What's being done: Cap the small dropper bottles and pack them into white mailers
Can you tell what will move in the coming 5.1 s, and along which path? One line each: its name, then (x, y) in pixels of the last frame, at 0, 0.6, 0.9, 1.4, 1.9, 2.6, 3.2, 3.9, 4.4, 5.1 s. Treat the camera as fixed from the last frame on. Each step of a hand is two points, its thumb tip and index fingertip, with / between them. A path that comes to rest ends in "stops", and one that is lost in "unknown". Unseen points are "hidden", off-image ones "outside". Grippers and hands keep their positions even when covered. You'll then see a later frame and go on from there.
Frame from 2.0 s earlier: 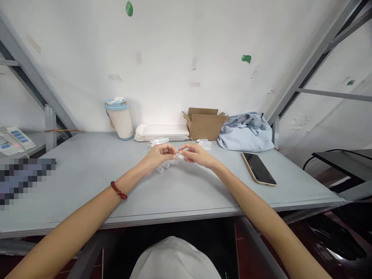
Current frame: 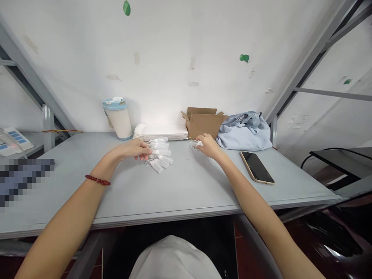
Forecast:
small clear dropper bottle: hidden (201, 144) (201, 144) (190, 140) (182, 143) (181, 142) (180, 142) (180, 142) (179, 145) (177, 147)
left hand: (153, 154)/(147, 158) (156, 136)/(153, 143) (166, 142)/(161, 149) (169, 144)/(166, 145) (174, 149)/(172, 154) (171, 145)/(173, 149) (171, 145)/(172, 149) (171, 145)/(171, 151) (173, 148)/(170, 156) (173, 152)/(172, 157)
right hand: (198, 146)/(196, 142) (203, 146)/(202, 142) (203, 147)/(201, 143) (192, 139)/(191, 141) (185, 139)/(185, 145) (184, 139)/(182, 145) (184, 139)/(182, 145) (184, 139)/(182, 145) (181, 142)/(181, 148) (180, 144)/(178, 149)

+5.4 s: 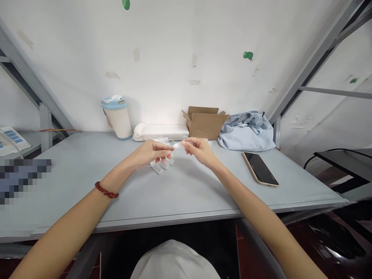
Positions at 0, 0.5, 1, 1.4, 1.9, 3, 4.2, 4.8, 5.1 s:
small clear dropper bottle: (179, 146) (178, 147) (175, 148) (160, 160) (162, 162) hidden hidden hidden hidden
small clear dropper bottle: hidden hidden hidden hidden (202, 144) (185, 147) (178, 150) stops
left hand: (174, 152)/(173, 155) (173, 149)/(168, 157) (169, 149)/(166, 157) (152, 157)/(145, 163) (153, 159)/(145, 165) (167, 145)/(168, 143) (171, 147)/(171, 151) (172, 150)/(173, 153) (172, 151)/(173, 154)
right hand: (182, 142)/(180, 147) (181, 144)/(179, 149) (179, 146)/(176, 148) (187, 145)/(187, 145) (200, 145)/(198, 142) (186, 149)/(182, 150) (181, 150)/(175, 153) stops

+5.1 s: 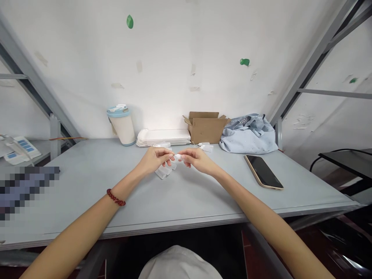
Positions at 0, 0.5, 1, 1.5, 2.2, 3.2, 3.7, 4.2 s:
small clear dropper bottle: (179, 157) (179, 156) (177, 155) (162, 148) hidden hidden hidden hidden
small clear dropper bottle: hidden hidden hidden hidden (203, 149) (194, 148) (187, 145) (183, 148)
left hand: (175, 156)/(176, 159) (174, 153)/(172, 158) (173, 154)/(172, 159) (156, 144)/(153, 148) (156, 143)/(154, 145) (157, 142)/(157, 143) (173, 149)/(172, 151) (175, 152)/(175, 155)
right hand: (182, 156)/(177, 159) (181, 155)/(176, 158) (179, 156)/(175, 156) (201, 146)/(200, 141) (204, 154)/(203, 149) (195, 147)/(193, 146) (190, 143)/(189, 148) (186, 146)/(185, 151)

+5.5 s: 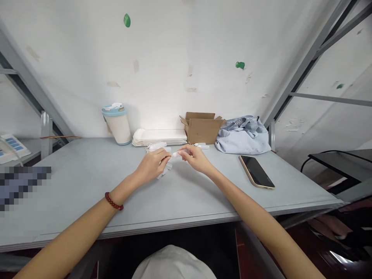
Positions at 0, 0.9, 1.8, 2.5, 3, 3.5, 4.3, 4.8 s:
small clear dropper bottle: (177, 154) (176, 153) (161, 149) hidden hidden hidden hidden hidden
small clear dropper bottle: hidden hidden hidden (203, 149) (203, 149) (179, 154) stops
left hand: (169, 157)/(171, 160) (169, 155)/(170, 157) (154, 148)/(151, 153) (151, 146)/(152, 148) (160, 148)/(162, 150) (165, 147)/(167, 150) (171, 150)/(168, 156) (171, 150)/(167, 158)
right hand: (179, 151)/(178, 154) (178, 151)/(176, 154) (203, 148)/(199, 145) (204, 151)/(202, 147) (201, 151)/(201, 153) (178, 155)/(177, 158) (179, 152)/(178, 157) (179, 151)/(177, 156)

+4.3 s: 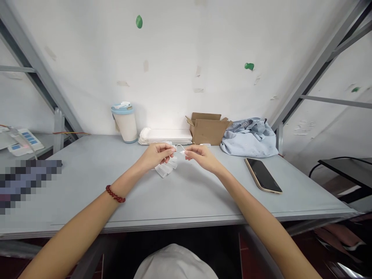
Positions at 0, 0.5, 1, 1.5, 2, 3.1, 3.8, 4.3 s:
small clear dropper bottle: (184, 153) (184, 152) (184, 154) (182, 155) (181, 156) (167, 149) hidden hidden
small clear dropper bottle: (206, 145) (206, 145) (206, 145) (206, 145) (206, 145) (204, 147) (198, 145) (186, 149)
left hand: (177, 150)/(175, 155) (177, 150)/(174, 157) (178, 151)/(175, 156) (177, 153)/(175, 158) (178, 155)/(174, 160) (160, 151)/(154, 155) (162, 144)/(159, 150) (171, 147)/(172, 148)
right hand: (185, 152)/(184, 157) (185, 151)/(183, 156) (185, 152)/(183, 158) (183, 153)/(183, 161) (181, 154)/(181, 162) (207, 150)/(205, 146) (199, 145)/(197, 147) (189, 145)/(186, 150)

